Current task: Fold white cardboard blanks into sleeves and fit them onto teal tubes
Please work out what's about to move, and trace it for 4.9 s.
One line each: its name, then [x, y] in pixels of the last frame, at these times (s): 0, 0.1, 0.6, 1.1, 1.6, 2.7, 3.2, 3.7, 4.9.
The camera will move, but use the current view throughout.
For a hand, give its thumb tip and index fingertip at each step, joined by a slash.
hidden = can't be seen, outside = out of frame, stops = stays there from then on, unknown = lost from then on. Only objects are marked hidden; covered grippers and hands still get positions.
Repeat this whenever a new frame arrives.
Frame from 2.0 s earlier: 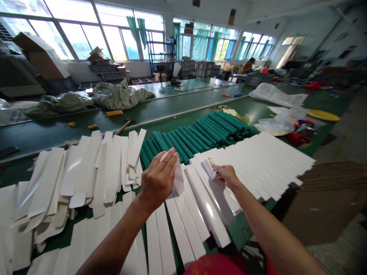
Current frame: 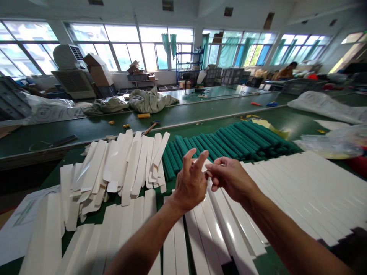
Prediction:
long white cardboard sleeve: [204, 177] [200, 179] [197, 166] [191, 219] [166, 256] [160, 217] stops
long white cardboard sleeve: hidden hidden hidden hidden [152, 230] [147, 241] [185, 206] [167, 179] [192, 166]
left hand: [203, 174]/[205, 153] [203, 174]/[208, 158] [189, 179]/[177, 157] [172, 233]/[167, 223] [151, 250]/[151, 231] [146, 225]/[137, 212] unknown
right hand: [205, 164]/[217, 166] [206, 164]/[216, 167] [195, 183]/[201, 178] [188, 200]/[196, 207] [161, 228]/[171, 210] [158, 251]/[154, 230] [189, 205]/[194, 184] [181, 211]/[184, 195] unknown

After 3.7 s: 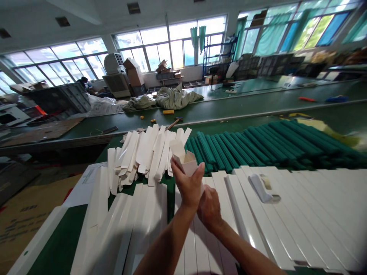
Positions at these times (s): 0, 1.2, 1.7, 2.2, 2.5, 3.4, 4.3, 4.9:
long white cardboard sleeve: [187, 168] [212, 159] [223, 162] [222, 163] [216, 161] [213, 173] [211, 173] [213, 179]
left hand: [200, 164]/[179, 156] [222, 167]/[205, 149] [237, 177]/[216, 153] [234, 179]/[210, 152] [229, 174]/[204, 150] [215, 167]/[215, 156] [215, 162]/[222, 153] [216, 167]/[230, 158]

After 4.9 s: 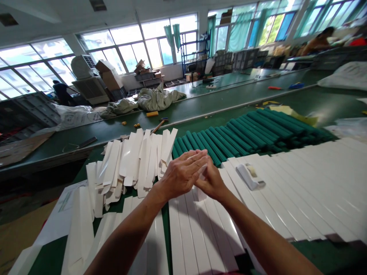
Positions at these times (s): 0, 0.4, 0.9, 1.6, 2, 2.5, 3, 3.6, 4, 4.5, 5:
long white cardboard sleeve: [200, 182] [199, 180] [195, 174] [203, 174] [207, 177] [208, 177] [194, 174] [197, 166] [199, 167] [194, 170] [168, 244]
left hand: [201, 169]/[213, 157] [199, 165]/[210, 156] [193, 165]/[206, 158] [195, 166]/[204, 155] [198, 169]/[207, 158] [200, 170]/[210, 159] [198, 166]/[202, 154] [209, 167]/[195, 145] [210, 167]/[207, 150] [203, 176]/[202, 157] [164, 178]/[156, 176]
right hand: [191, 174]/[195, 151] [190, 172]/[192, 152] [188, 171]/[188, 150] [265, 175]/[264, 176] [255, 174]/[258, 179] [264, 182]/[269, 184] [254, 183]/[263, 189] [209, 161]/[210, 163] [206, 157]/[217, 155] [200, 168]/[206, 166] [169, 217]/[169, 220]

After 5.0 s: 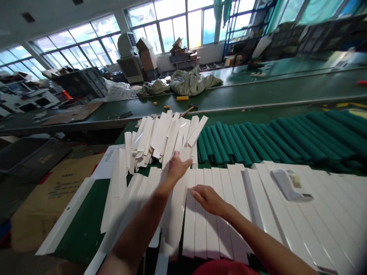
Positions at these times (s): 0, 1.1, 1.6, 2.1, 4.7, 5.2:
long white cardboard sleeve: [190, 214] [189, 196] stops
long white cardboard sleeve: [177, 206] [170, 211] [194, 181] [234, 175] [241, 162] [243, 166]
left hand: [191, 159]/[184, 155] [174, 196]/[170, 188] [171, 156]/[173, 157] [213, 178]/[213, 185] [254, 180]/[234, 155] [254, 182]/[237, 157]
right hand: [191, 194]/[190, 196] [196, 201]/[195, 209] [196, 205]/[205, 176] unknown

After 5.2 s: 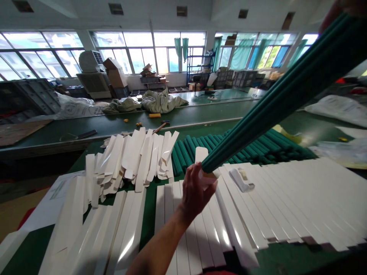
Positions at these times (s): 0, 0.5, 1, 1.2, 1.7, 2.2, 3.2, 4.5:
long white cardboard sleeve: [205, 170] [210, 170] [200, 160] [200, 159] [197, 166] [195, 167] [195, 170] [194, 171]
bundle of teal tubes: hidden [228, 139] [200, 160] [202, 157] hidden hidden hidden hidden
left hand: [214, 181]/[199, 164] [221, 179]/[194, 157] [211, 172]/[192, 152] [202, 167]/[199, 153] [195, 160]/[197, 152] [196, 163]/[196, 147] [196, 163]/[201, 155] [192, 166]/[194, 152]

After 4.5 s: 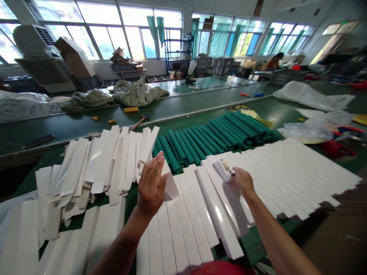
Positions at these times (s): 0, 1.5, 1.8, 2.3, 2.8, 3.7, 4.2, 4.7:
long white cardboard sleeve: [168, 182] [163, 179] [167, 175] [169, 171] [162, 177] outside outside outside
long white cardboard sleeve: hidden hidden hidden hidden hidden [106, 254] [113, 242] outside
left hand: [167, 174]/[166, 158] [174, 170]/[170, 152] [178, 169]/[167, 150] [177, 169]/[158, 150] [179, 180]/[166, 160] [136, 201]/[130, 200] [116, 249]/[105, 236] unknown
right hand: [234, 167]/[231, 167] [225, 178]/[232, 180] [192, 168]/[194, 168] [170, 163]/[182, 163] [169, 173]/[178, 174] [166, 204]/[172, 209] [173, 171]/[177, 163] [135, 236]/[125, 206]

